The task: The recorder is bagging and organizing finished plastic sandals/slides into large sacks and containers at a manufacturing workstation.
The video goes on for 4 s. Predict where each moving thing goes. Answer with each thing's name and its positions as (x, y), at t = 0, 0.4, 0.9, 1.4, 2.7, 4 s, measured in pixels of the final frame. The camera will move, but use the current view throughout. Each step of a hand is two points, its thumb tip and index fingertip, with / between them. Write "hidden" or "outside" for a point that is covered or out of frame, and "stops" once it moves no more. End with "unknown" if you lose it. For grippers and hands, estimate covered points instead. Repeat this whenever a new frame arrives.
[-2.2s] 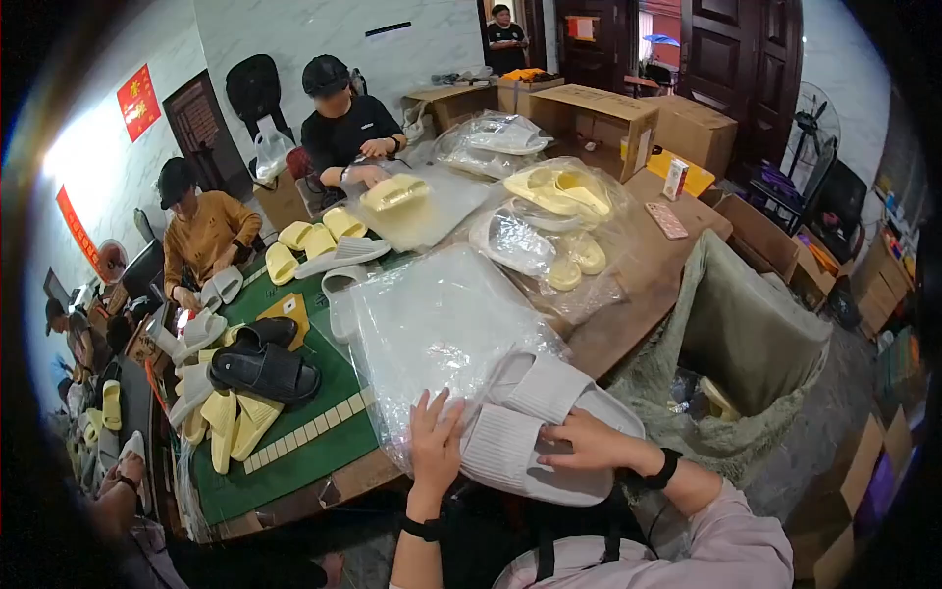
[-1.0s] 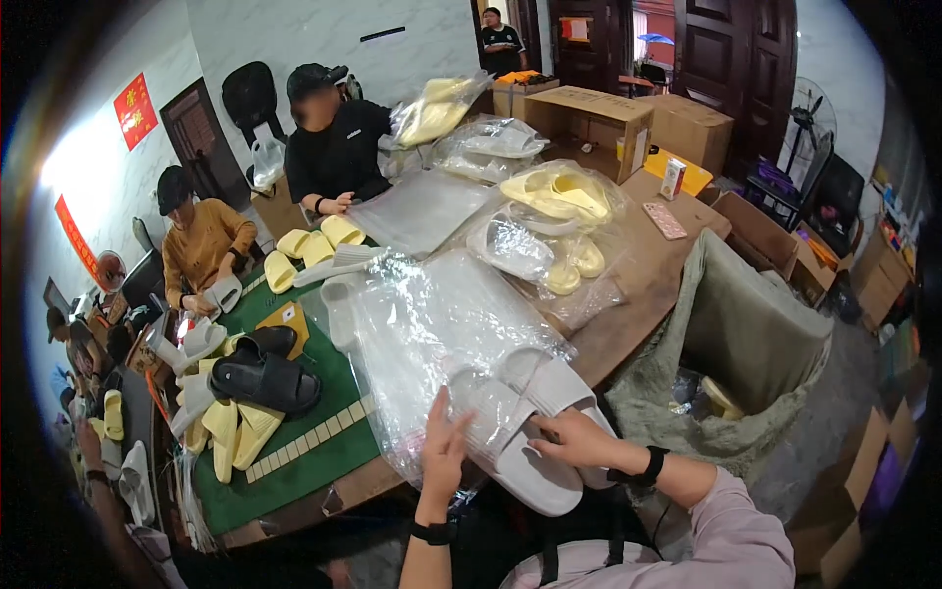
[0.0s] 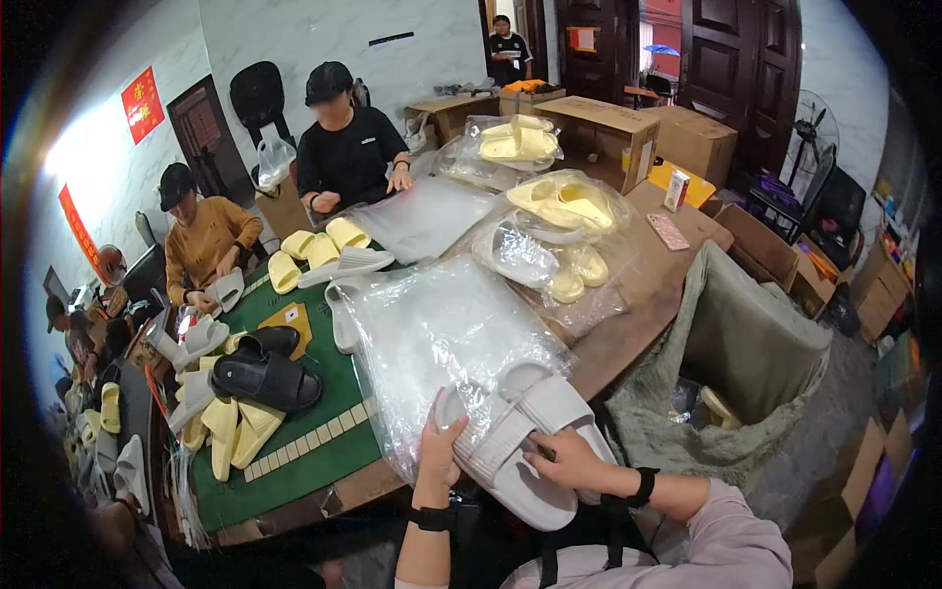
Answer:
pair of light grey ribbed slides: (527, 442) (532, 439) (538, 439) (533, 442) (482, 368) (479, 353)
clear plastic bag: (449, 356) (452, 353) (456, 354) (455, 350) (463, 367) (468, 357)
left hand: (465, 419)/(443, 396) (448, 416)/(407, 410) (477, 437)/(466, 410) (440, 425)/(440, 407) (488, 439)/(506, 413) (481, 441)/(493, 415)
right hand: (530, 459)/(528, 439) (528, 453)/(528, 437) (532, 456)/(529, 441) (554, 445)/(548, 433) (473, 383)/(474, 365) (463, 370)/(463, 340)

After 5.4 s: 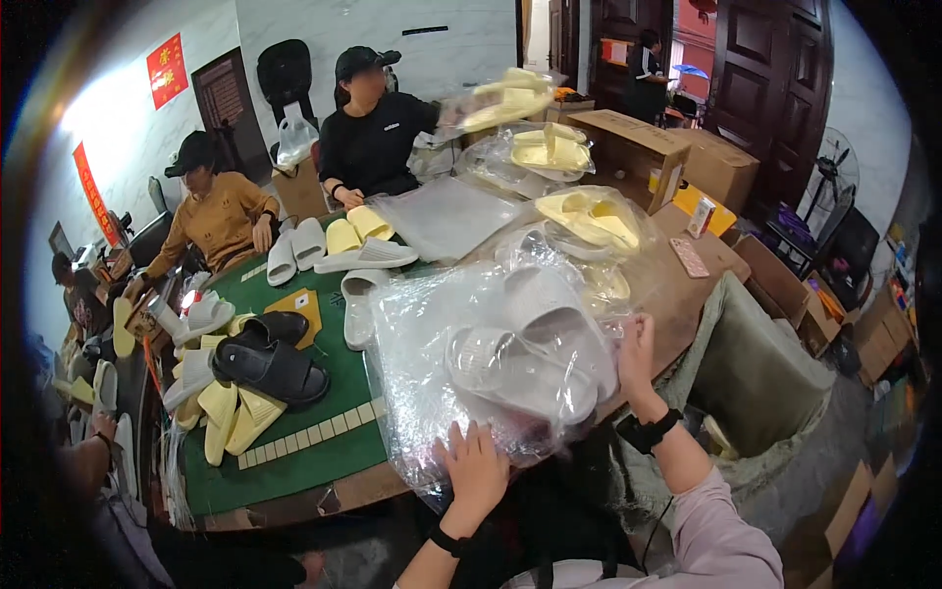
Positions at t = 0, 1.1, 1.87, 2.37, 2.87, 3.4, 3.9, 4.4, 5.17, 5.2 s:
pair of light grey ribbed slides: (533, 350) (533, 254) (553, 256) (692, 240) (774, 372) (724, 407) (723, 388) (708, 398) (733, 401) (733, 401)
clear plastic bag: (523, 350) (531, 261) (550, 263) (686, 241) (773, 375) (728, 405) (727, 386) (711, 397) (733, 401) (733, 401)
bagged pair of pale grey slides: (533, 253) hidden (536, 273) (647, 270) (752, 405) (718, 436) (713, 420) (699, 426) (695, 407) (695, 407)
large grey-green woven sack: (732, 398) (732, 398) (732, 398) (732, 398) (732, 398) (732, 398) (732, 398) (732, 398) (730, 418) (727, 419)
left hand: (499, 454)/(489, 425) (472, 441)/(467, 414) (473, 441)/(469, 411) (474, 440)/(470, 410) (469, 439)/(464, 407) (469, 437)/(468, 406) (468, 441)/(468, 411) (459, 437)/(459, 407) stops
right hand: (627, 321)/(624, 320) (569, 275)/(615, 229) (592, 217)/(590, 215) (751, 213)/(725, 206) (824, 370)/(811, 355) (761, 415)/(768, 420) (745, 354)/(748, 354) (734, 392)/(744, 375) (626, 469)/(643, 448) (624, 474)/(643, 453)

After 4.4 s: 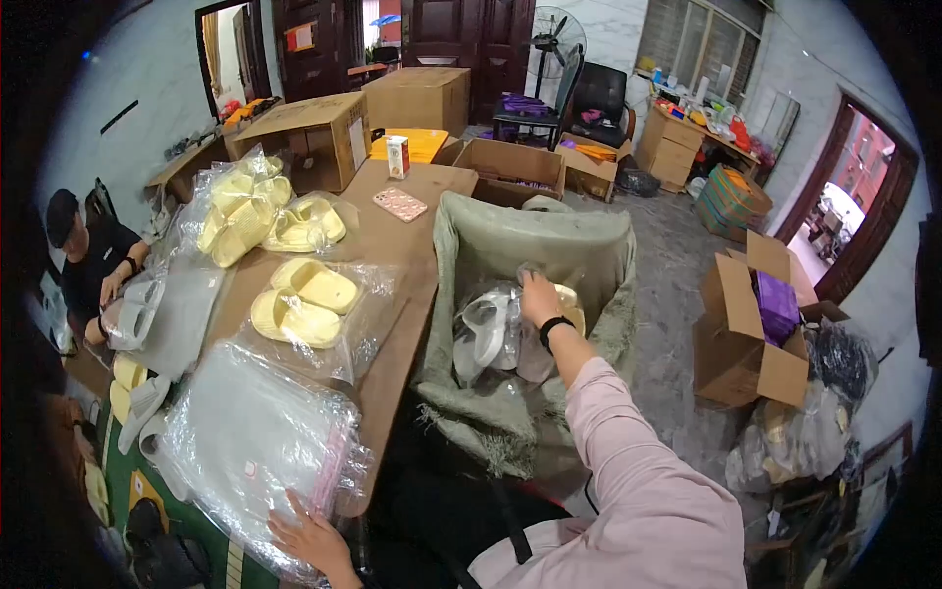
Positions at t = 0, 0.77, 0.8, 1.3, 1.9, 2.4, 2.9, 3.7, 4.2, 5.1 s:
pair of light grey ribbed slides: (487, 331) (483, 352) (483, 352) (483, 352) (483, 352) hidden hidden hidden hidden hidden
clear plastic bag: (490, 328) (483, 352) (483, 352) (483, 352) (483, 352) hidden hidden hidden hidden hidden
bagged pair of pale grey slides: (512, 346) (494, 334) (494, 334) (494, 334) hidden hidden hidden hidden hidden hidden
bagged pair of yellow slides: (305, 225) (305, 225) (305, 225) (305, 225) (305, 225) (305, 225) (305, 225) (305, 225) (305, 225) (398, 250)
bagged pair of yellow slides: (303, 302) (303, 302) (303, 302) (303, 302) (303, 302) (303, 302) (303, 302) (301, 313) (299, 318) (429, 332)
right hand: (524, 295)/(525, 274) (472, 431)/(473, 402) (476, 435)/(478, 404) (536, 420)/(532, 402) (527, 436)/(527, 432) (519, 418)/(524, 408) (388, 292)/(373, 254) (345, 257)/(353, 227) (343, 262)/(341, 265) (467, 148)/(462, 153)

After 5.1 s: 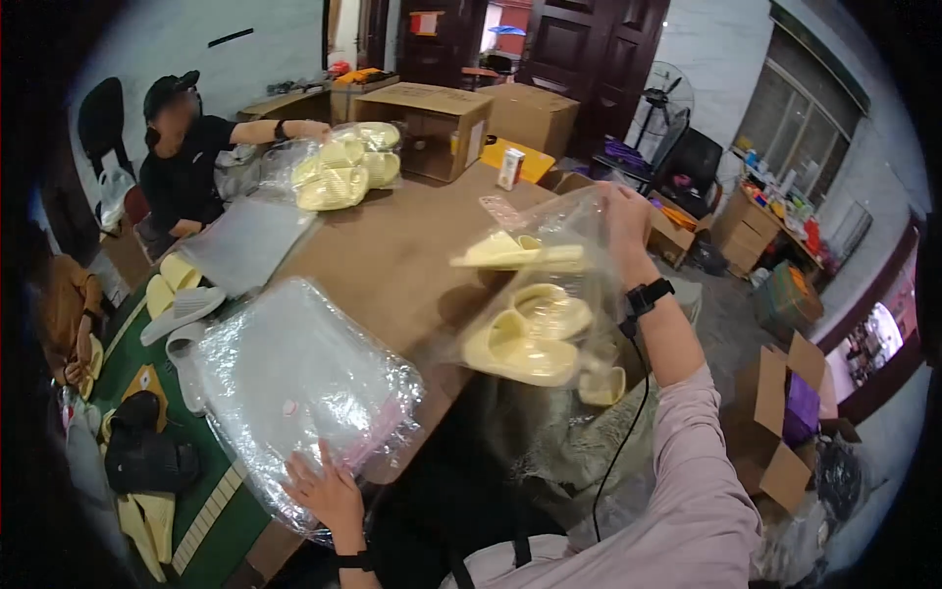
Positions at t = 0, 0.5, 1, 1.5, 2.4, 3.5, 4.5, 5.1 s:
bagged pair of yellow slides: (518, 253) (595, 335) (584, 351) (600, 392) (571, 360) stops
bagged pair of yellow slides: (527, 336) (642, 371) (640, 384) (678, 345) (610, 368) (663, 364) (668, 361) (655, 360)
right hand: (606, 185)/(599, 188) (668, 247)/(662, 248) (683, 282)/(683, 280) (629, 305)/(626, 292) (526, 365)/(527, 349) (601, 337)/(626, 319) (606, 353)/(632, 334) (613, 378)/(636, 361)

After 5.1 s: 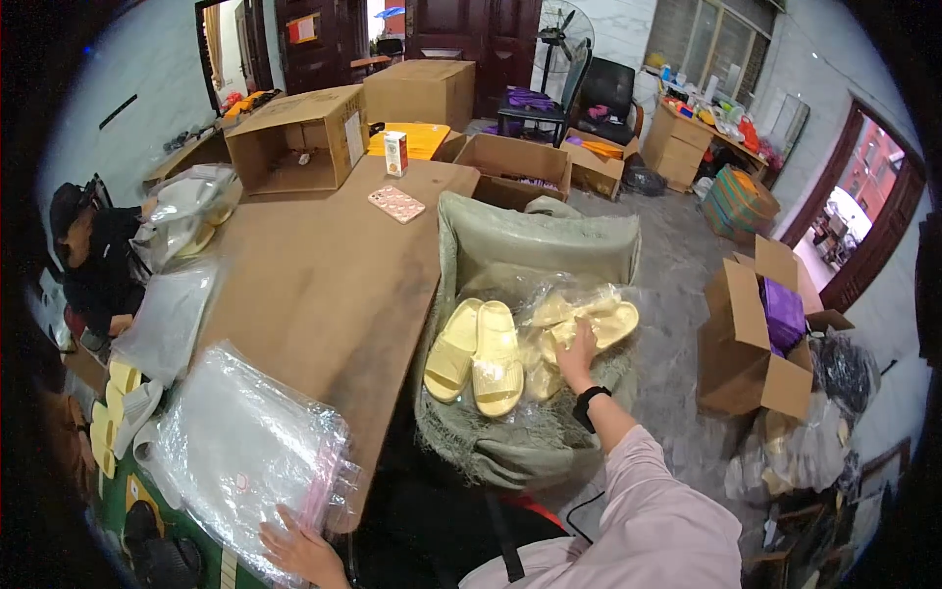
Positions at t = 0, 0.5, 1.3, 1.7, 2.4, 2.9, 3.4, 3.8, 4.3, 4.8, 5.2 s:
bagged pair of yellow slides: (475, 355) (475, 355) (475, 355) (475, 355) (477, 368) (499, 358) (566, 329) (543, 349) (531, 352) stops
bagged pair of yellow slides: (589, 324) (595, 358) stops
left hand: (301, 526)/(277, 509) (299, 527)/(276, 508) (299, 524)/(276, 506) (300, 525)/(278, 507) (297, 526)/(272, 507) (306, 528)/(288, 511) (300, 533)/(277, 513) (314, 521)/(292, 500) (318, 528)/(298, 512) (330, 526)/(303, 511) (317, 534)/(295, 516)
right hand: (560, 342)/(580, 317) (542, 389)/(549, 377) (553, 403)/(558, 397) (514, 433)/(530, 402) (491, 399)/(495, 396) (546, 367)/(555, 363) (611, 345)/(625, 337) (588, 358)/(605, 343) (478, 397)/(485, 373) (457, 372)/(457, 364) (336, 547)/(300, 532)

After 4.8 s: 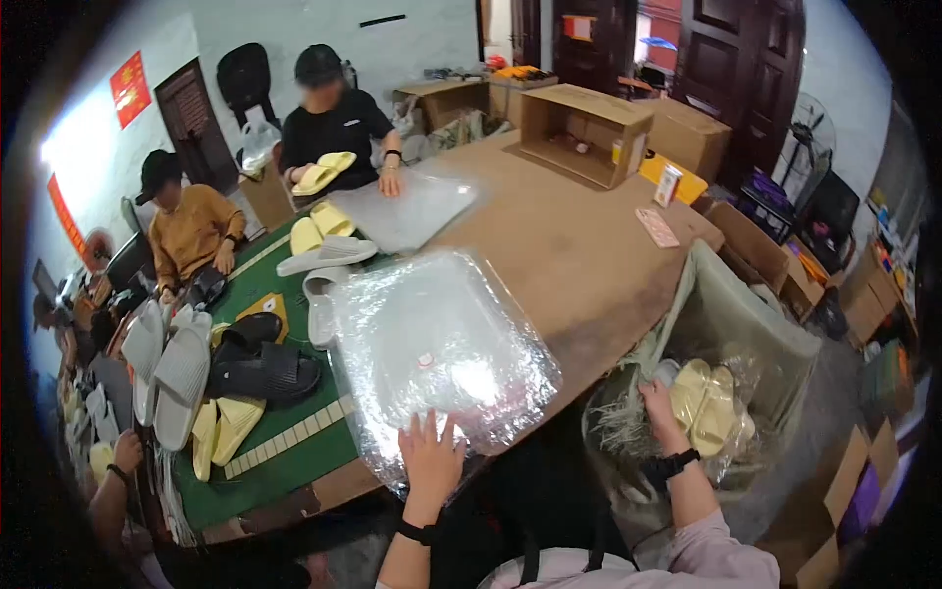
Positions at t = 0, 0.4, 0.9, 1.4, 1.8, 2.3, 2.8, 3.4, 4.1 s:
pair of black slides: (265, 362) (265, 362) (259, 368) (376, 289) (463, 321) (463, 321) (463, 321) (463, 321) (450, 315)
left hand: (461, 443)/(450, 418) (445, 442)/(438, 418) (273, 374)/(255, 369) (372, 320)/(349, 297) (500, 444)/(493, 417) (619, 486)/(636, 455) (613, 486)/(617, 482) (587, 468)/(593, 426) (485, 453)/(480, 433)
right hand: (638, 385)/(639, 380) (457, 460)/(440, 430) (440, 476)/(425, 445) (438, 476)/(423, 442) (470, 486)/(463, 459) (641, 461)/(645, 451) (708, 500)/(712, 499) (627, 429)/(629, 414) (494, 333)/(461, 313)

